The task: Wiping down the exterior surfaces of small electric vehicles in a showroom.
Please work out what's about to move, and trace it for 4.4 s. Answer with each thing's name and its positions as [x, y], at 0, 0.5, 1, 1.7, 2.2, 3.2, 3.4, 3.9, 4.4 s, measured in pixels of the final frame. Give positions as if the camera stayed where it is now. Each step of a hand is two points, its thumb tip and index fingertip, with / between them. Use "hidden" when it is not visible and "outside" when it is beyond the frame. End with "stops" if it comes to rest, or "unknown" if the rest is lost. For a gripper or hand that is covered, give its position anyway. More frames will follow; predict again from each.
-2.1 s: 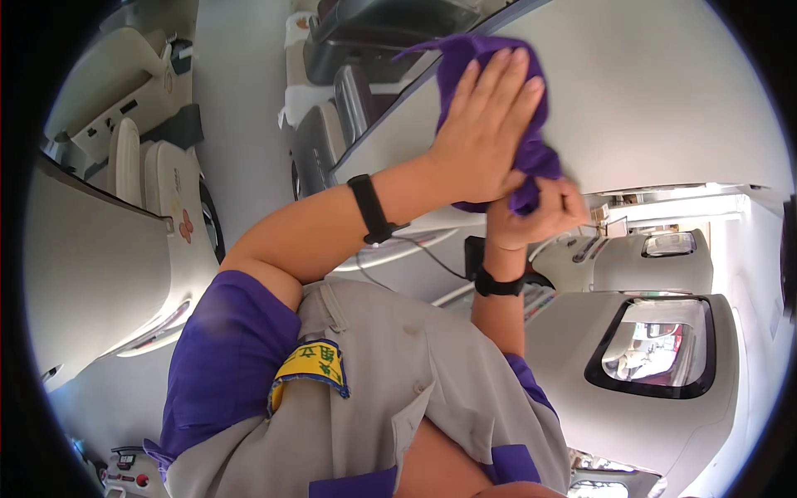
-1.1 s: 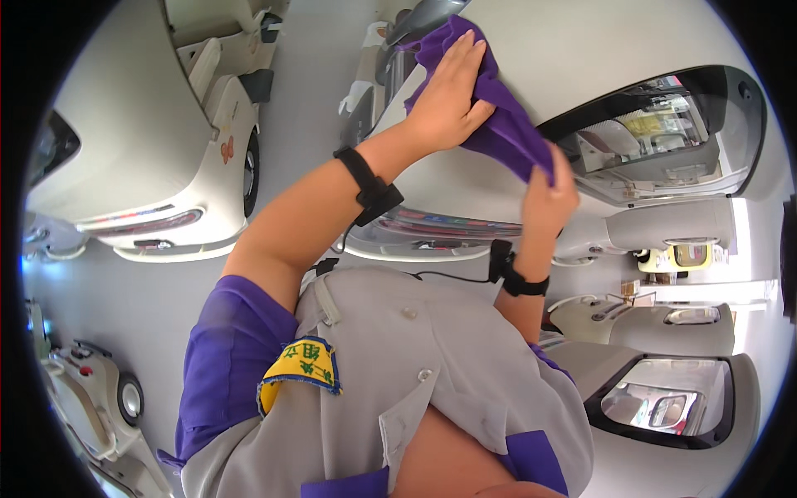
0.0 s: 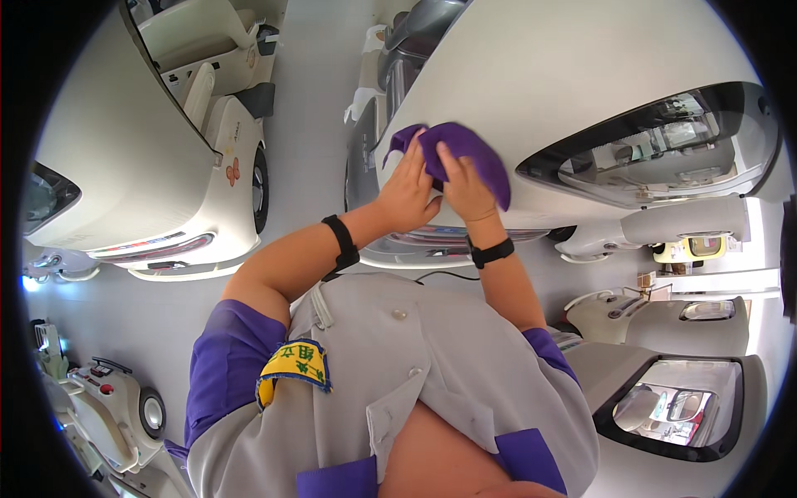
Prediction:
purple cleaning cloth: [457, 156] [514, 92] [464, 147] [478, 103] [275, 153] [69, 167] [59, 172] [72, 182] [68, 191]
left hand: [436, 198]/[437, 152] [500, 129]/[495, 68] [451, 166]/[448, 128] [449, 133]/[459, 103] [253, 192]/[253, 172] [97, 188]/[80, 168] [88, 196]/[70, 183] [96, 207]/[82, 183] [73, 218]/[73, 207]
right hand: [446, 169]/[437, 146] [518, 113]/[534, 79] [454, 160]/[457, 140] [462, 115]/[454, 91] [288, 135]/[292, 130] [72, 173]/[56, 160] [57, 196]/[48, 178] [74, 199]/[65, 180] [68, 190]/[65, 190]

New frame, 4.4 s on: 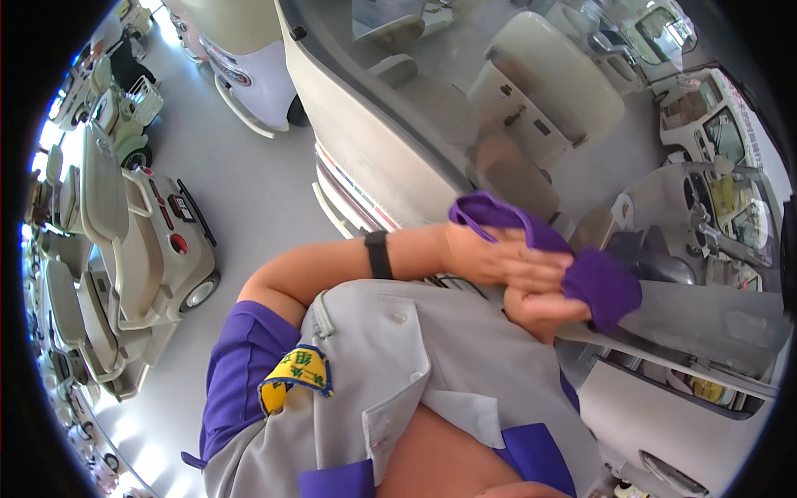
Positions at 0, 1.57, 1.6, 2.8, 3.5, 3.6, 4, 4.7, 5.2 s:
purple cleaning cloth: [567, 264] [588, 139] [604, 165] [610, 231] [728, 240] [715, 222] [735, 202] [696, 218] [726, 186]
left hand: [519, 266]/[553, 285] [481, 141]/[554, 111] [494, 155]/[572, 135] [539, 202]/[577, 207] [650, 199]/[726, 221] [646, 190]/[724, 200] [662, 166]/[744, 172] [577, 167]/[645, 161] [536, 126]/[664, 115]
right hand: [560, 253]/[578, 274] [536, 139]/[631, 182] [555, 163]/[642, 212] [581, 253]/[629, 268] [668, 243]/[724, 275] [646, 228]/[706, 253] [672, 217]/[727, 237] [661, 253]/[736, 233] [698, 244]/[760, 234]

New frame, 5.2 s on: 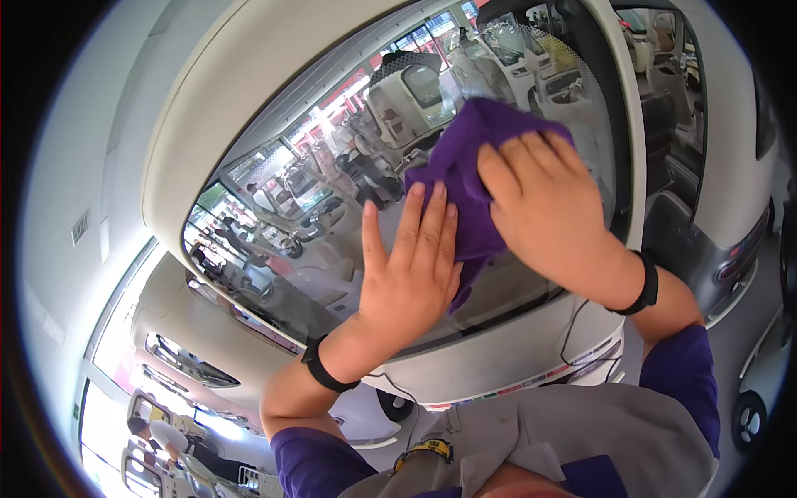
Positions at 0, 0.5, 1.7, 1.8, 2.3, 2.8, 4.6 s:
purple cleaning cloth: [476, 172] [458, 183] [501, 161] [499, 172] [537, 179] [533, 177] [621, 284]
left hand: [450, 268]/[445, 209] [433, 263]/[421, 194] [478, 233]/[474, 196] [480, 249]/[483, 197] [535, 219]/[523, 182] [530, 222]/[530, 168] [620, 315]/[620, 304]
right hand: [503, 195]/[487, 154] [498, 198]/[490, 155] [506, 202]/[500, 166] [518, 213]/[508, 177] [552, 230]/[551, 189] [554, 220]/[556, 166] [625, 297]/[623, 291]

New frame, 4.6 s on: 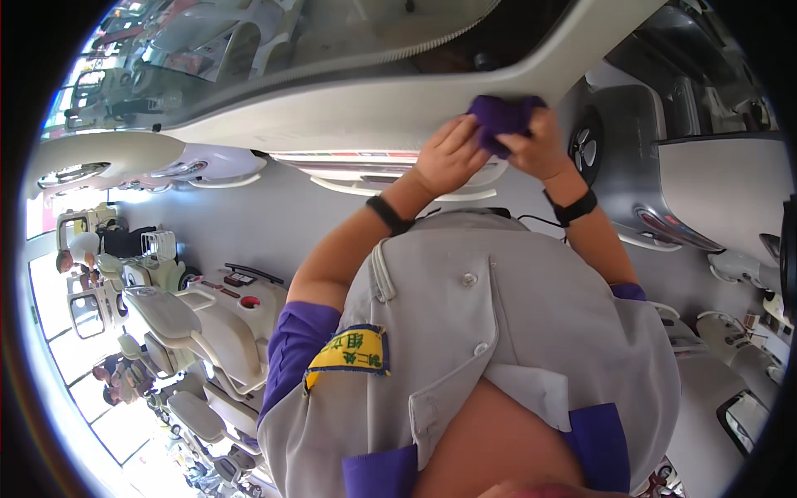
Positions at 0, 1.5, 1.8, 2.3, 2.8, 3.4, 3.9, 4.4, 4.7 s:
purple cleaning cloth: [503, 121] [469, 139] [460, 138] [369, 126] [478, 120] [412, 118] [341, 116] [474, 113] [515, 88]
left hand: [481, 153]/[487, 141] [501, 125]/[485, 118] [495, 123]/[478, 115] [412, 95]/[396, 89] [525, 107]/[515, 96] [470, 100]/[451, 88] [379, 93]/[365, 87] [534, 107]/[521, 99] [533, 97]/[515, 69]
right hand: [499, 138]/[496, 132] [507, 147]/[474, 141] [511, 145]/[480, 134] [418, 145]/[368, 133] [538, 134]/[519, 115] [480, 140]/[434, 123] [393, 138]/[341, 130] [543, 148]/[520, 126] [552, 99]/[548, 72]

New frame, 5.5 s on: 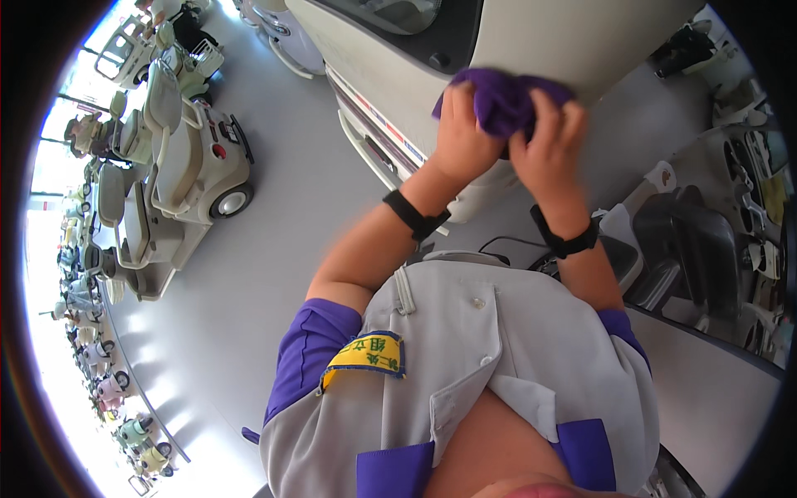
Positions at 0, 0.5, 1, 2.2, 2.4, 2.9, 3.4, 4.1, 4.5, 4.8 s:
purple cleaning cloth: [502, 102] [473, 68] [431, 131] [429, 90] [443, 91] [443, 92] [443, 90] [411, 83] [432, 79] [436, 86]
left hand: [505, 119]/[503, 91] [488, 95]/[487, 65] [429, 138]/[427, 122] [441, 106]/[439, 75] [455, 123]/[450, 82] [443, 119]/[453, 82] [458, 124]/[456, 84] [425, 109]/[423, 83] [450, 114]/[450, 85] [447, 110]/[449, 88]
right hand: [525, 122]/[528, 89] [502, 109]/[490, 60] [450, 156]/[437, 119] [440, 135]/[441, 88] [451, 146]/[447, 97] [451, 146]/[446, 94] [446, 146]/[444, 92] [422, 135]/[418, 80] [436, 141]/[435, 87] [435, 150]/[438, 100]

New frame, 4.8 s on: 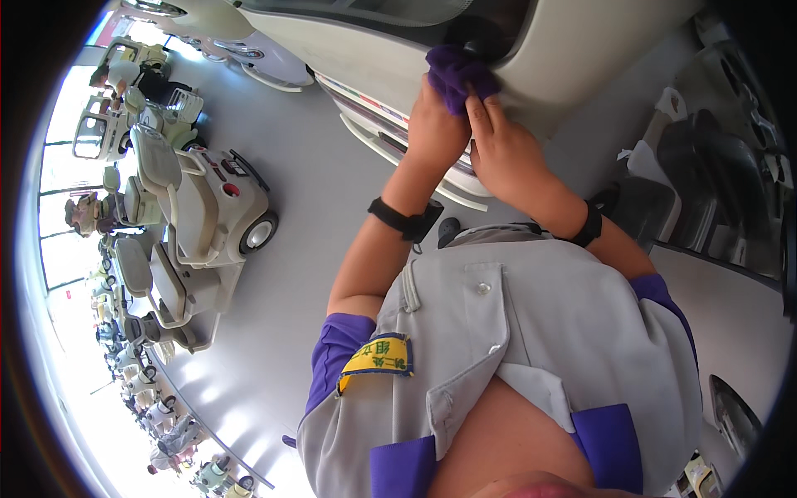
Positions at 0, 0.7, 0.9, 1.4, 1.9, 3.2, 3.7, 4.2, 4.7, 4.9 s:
purple cleaning cloth: [458, 76] [460, 66] [476, 91] [565, 88] [591, 97] [569, 1] [567, 25] [605, 14] [514, 116] [504, 142]
left hand: [476, 98]/[473, 75] [483, 97]/[473, 64] [498, 121]/[496, 91] [563, 107]/[574, 91] [569, 114]/[584, 83] [586, 42]/[611, 11] [566, 58]/[588, 27] [584, 50]/[605, 13] [511, 138]/[522, 119] [501, 152]/[520, 136]
right hand: [476, 143]/[468, 92] [485, 131]/[474, 78] [500, 148]/[496, 98] [568, 104]/[593, 78] [594, 106]/[617, 77] [571, 21]/outside [569, 46]/[621, 26] [586, 38]/[619, 6] [508, 125]/[512, 100] [507, 145]/[512, 131]

